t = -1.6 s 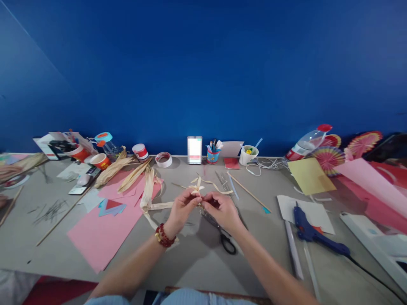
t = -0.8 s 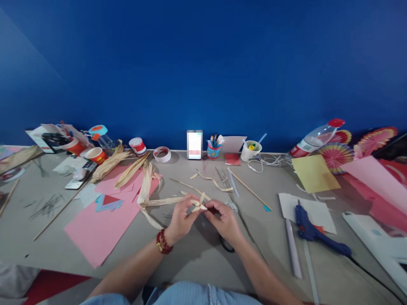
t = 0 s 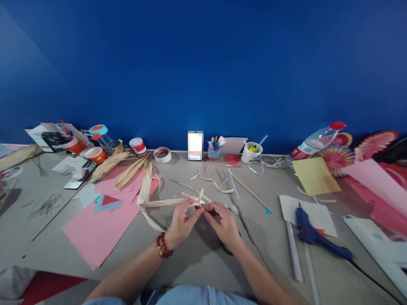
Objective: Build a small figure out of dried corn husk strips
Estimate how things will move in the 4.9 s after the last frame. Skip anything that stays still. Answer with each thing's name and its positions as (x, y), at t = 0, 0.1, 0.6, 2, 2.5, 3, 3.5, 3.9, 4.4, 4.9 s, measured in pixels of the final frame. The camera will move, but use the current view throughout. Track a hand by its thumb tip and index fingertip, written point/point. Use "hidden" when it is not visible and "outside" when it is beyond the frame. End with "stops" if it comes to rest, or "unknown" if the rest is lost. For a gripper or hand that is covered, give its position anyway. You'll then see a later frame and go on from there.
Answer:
small corn husk flower figure: (200, 203) (200, 203) (200, 205) (199, 200) (195, 199) (196, 199) (194, 197) (187, 189) (188, 187) (184, 186)
thin metal wire: hidden hidden hidden hidden hidden (251, 231) (252, 230) (259, 227) (253, 219) (212, 221)
left hand: (201, 209)/(201, 211) (201, 209)/(201, 211) (201, 210)/(201, 211) (198, 207)/(198, 209) (196, 206)/(196, 205) (197, 206)/(197, 205) (196, 204)/(195, 204) (191, 198)/(189, 197) stops
right hand: (206, 212)/(206, 216) (206, 212)/(206, 215) (206, 214)/(205, 217) (212, 207)/(210, 207) (239, 202)/(239, 202) (241, 204)/(240, 206) (244, 205)/(240, 202) (253, 207)/(250, 209) (249, 210)/(247, 211) (209, 216)/(206, 218)

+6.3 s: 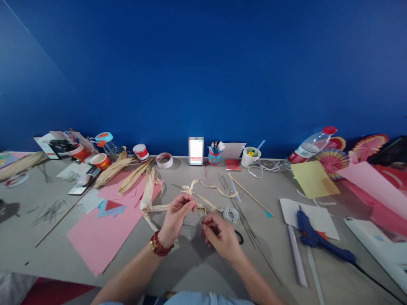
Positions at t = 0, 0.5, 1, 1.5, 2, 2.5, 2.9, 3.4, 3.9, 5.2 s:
small corn husk flower figure: (189, 190) (190, 190) (190, 191) (193, 194) (198, 195) (199, 193) (199, 191) (196, 190) (182, 183) (200, 200)
clear plastic spool: (230, 215) (230, 215) (230, 215) (230, 215) (230, 215) (230, 215) (230, 215) (230, 215) (231, 215) (215, 215)
thin metal wire: (209, 233) (208, 233) (209, 235) (213, 243) (214, 243) (216, 241) (217, 242) (213, 242) (204, 232) (218, 247)
left hand: (193, 201)/(193, 203) (193, 201)/(193, 201) (194, 202)/(192, 204) (198, 206)/(194, 207) (200, 208)/(198, 209) (201, 207)/(200, 209) (203, 204)/(201, 207) (201, 205)/(199, 207) (187, 194)/(185, 197) (205, 214)/(204, 212)
right hand: (205, 227)/(205, 228) (204, 226)/(203, 227) (204, 224)/(202, 222) (200, 212)/(200, 216) (203, 213)/(205, 218) (204, 213)/(206, 219) (206, 211)/(207, 216) (205, 210)/(205, 215) (238, 221)/(234, 220) (219, 204)/(222, 217)

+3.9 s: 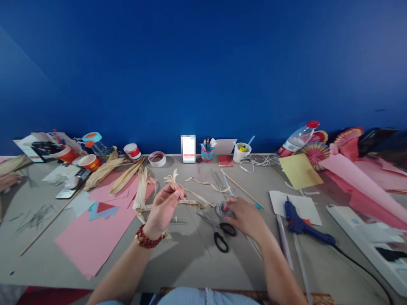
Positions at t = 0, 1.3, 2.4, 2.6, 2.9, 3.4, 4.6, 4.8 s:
small corn husk flower figure: (173, 180) (191, 196) (184, 189) (184, 189) (190, 199) (192, 208) (196, 211) (192, 208)
clear plastic spool: (223, 209) (206, 209) (196, 201) (196, 201) (200, 205) (201, 208) stops
thin metal wire: (195, 227) (209, 240) (206, 242) (205, 242) hidden hidden hidden hidden
left hand: (178, 191)/(177, 194) (196, 210)/(195, 208) (189, 200)/(187, 202) (189, 201)/(187, 203) (194, 209)/(196, 204) (194, 218)/(196, 213) (199, 216)/(204, 216) (196, 213)/(199, 215)
right hand: (229, 215)/(226, 214) (209, 199)/(213, 211) (202, 210)/(199, 205) (200, 208)/(201, 206) (202, 206)/(207, 209) (206, 211)/(208, 211) (207, 215)/(208, 214) (208, 214)/(206, 212)

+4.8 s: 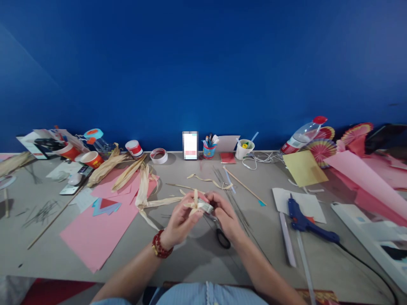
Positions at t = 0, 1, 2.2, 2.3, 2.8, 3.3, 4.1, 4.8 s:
small corn husk flower figure: (195, 205) (184, 190) (197, 193) (197, 193) (198, 206) (188, 204) (188, 202) (180, 187)
clear plastic spool: (205, 207) (200, 201) (203, 206) (203, 206) (204, 206) (201, 208) (200, 207) (205, 197)
left hand: (199, 210)/(202, 211) (191, 201)/(191, 203) (198, 204)/(197, 205) (198, 205)/(198, 206) (201, 213)/(204, 214) (196, 211)/(198, 211) (194, 209)/(197, 206) (188, 197)/(187, 200)
right hand: (211, 210)/(209, 209) (206, 206)/(205, 204) (206, 208)/(204, 210) (205, 209)/(204, 209) (208, 209)/(206, 207) (207, 214)/(206, 209) (206, 209)/(205, 210) (213, 194)/(211, 199)

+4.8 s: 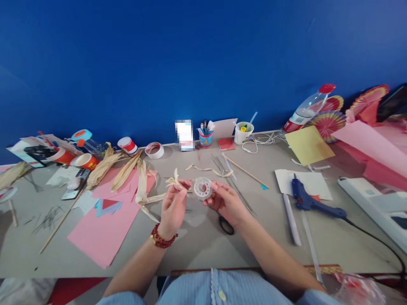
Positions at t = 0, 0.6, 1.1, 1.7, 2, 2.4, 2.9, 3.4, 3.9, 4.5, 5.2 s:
small corn husk flower figure: (176, 181) (185, 187) (185, 187) (186, 190) (189, 189) (189, 185) (178, 184) (188, 187) stops
clear plastic spool: (203, 188) (202, 188) (202, 190) (204, 195) (206, 195) (204, 198) (200, 194) stops
left hand: (184, 190)/(184, 193) (191, 195)/(195, 191) (190, 196)/(192, 195) (190, 200)/(191, 202) (192, 199)/(193, 201) (193, 197)/(192, 200) (186, 193)/(186, 194) (193, 195)/(194, 197) (191, 192)/(191, 194) (192, 194)/(191, 196) (192, 196)/(193, 198)
right hand: (211, 185)/(210, 189) (211, 186)/(206, 189) (211, 188)/(213, 188) (210, 195)/(205, 185) (207, 200)/(204, 187) (211, 199)/(203, 193) (212, 196)/(205, 191) (206, 194)/(209, 192) (207, 194)/(206, 190) (208, 195)/(207, 199) (208, 194)/(209, 199)

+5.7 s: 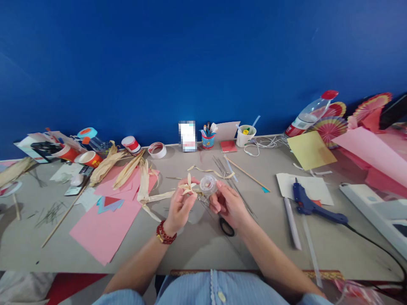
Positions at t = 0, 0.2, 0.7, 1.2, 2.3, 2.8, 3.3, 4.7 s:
small corn husk flower figure: (189, 187) (193, 187) (190, 183) (191, 179) (196, 181) (195, 181) (196, 180) (189, 178)
clear plastic spool: (207, 185) (204, 184) (203, 186) (204, 194) (205, 198) (204, 198) (203, 197) (202, 194)
right hand: (216, 182)/(214, 192) (212, 186)/(210, 193) (208, 188)/(213, 183) (206, 195)/(202, 196) (210, 198)/(206, 202) (211, 202)/(205, 202) (211, 203)/(204, 201) (210, 198)/(205, 200)

